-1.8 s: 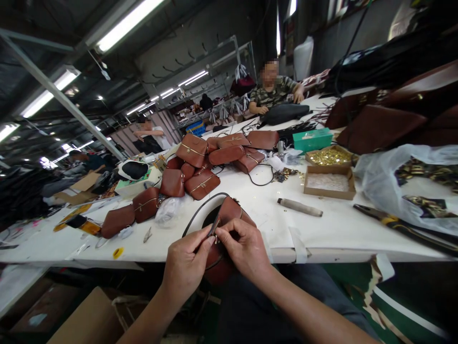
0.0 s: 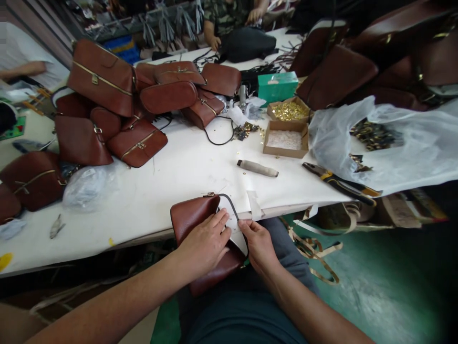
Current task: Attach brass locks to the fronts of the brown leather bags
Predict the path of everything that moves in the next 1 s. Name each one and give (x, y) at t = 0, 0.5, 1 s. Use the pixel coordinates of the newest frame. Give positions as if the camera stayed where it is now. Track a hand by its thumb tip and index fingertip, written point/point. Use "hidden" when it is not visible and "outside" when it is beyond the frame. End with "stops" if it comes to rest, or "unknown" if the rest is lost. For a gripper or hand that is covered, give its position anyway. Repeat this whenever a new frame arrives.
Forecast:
grey wrapped hand tool: (258, 168) (248, 167) (237, 197)
left hand: (227, 246)/(231, 231) (223, 255)/(229, 231) (222, 249)/(226, 231)
right hand: (239, 220)/(239, 226) (245, 174)/(246, 161) (231, 171)/(232, 181)

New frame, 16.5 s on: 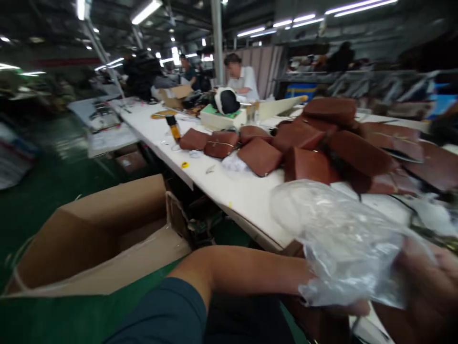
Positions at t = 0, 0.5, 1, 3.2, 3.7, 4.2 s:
brown leather bag with pale lining: hidden hidden (323, 292) hidden hidden (317, 283)
single metal backing plate: hidden hidden hidden outside (457, 299) (359, 305)

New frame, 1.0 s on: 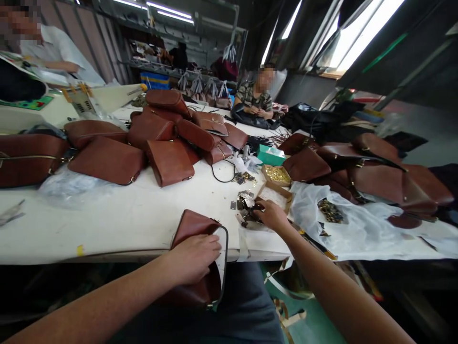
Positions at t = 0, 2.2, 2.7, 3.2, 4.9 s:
single metal backing plate: hidden (251, 213) (247, 205) (216, 250) (217, 257)
right hand: (255, 211)/(255, 206) (254, 212)/(254, 204) (250, 210)/(250, 205) (219, 253)/(218, 252) (265, 215)/(255, 217)

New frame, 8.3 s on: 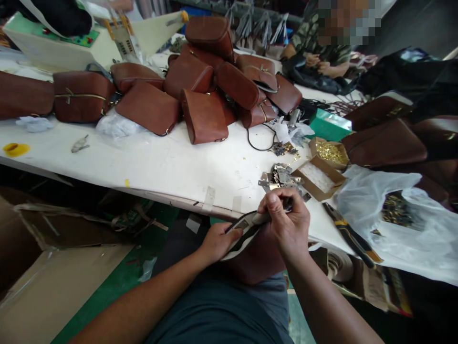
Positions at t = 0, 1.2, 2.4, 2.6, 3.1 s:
brown leather bag with pale lining: (254, 250) (251, 247) (256, 256) (266, 256) (227, 249)
grey wrapped hand tool: (266, 214) (261, 210) (264, 216) (265, 225) (301, 209)
single metal backing plate: hidden (238, 221) (239, 221) (239, 224) (224, 228)
left hand: (243, 230)/(237, 239) (241, 222)/(237, 232) (250, 231)/(242, 231) (249, 231)/(241, 233) (224, 236)/(218, 235)
right hand: (270, 195)/(271, 201) (290, 191)/(280, 204) (278, 208)/(271, 216) (263, 214)/(258, 224) (290, 207)/(297, 209)

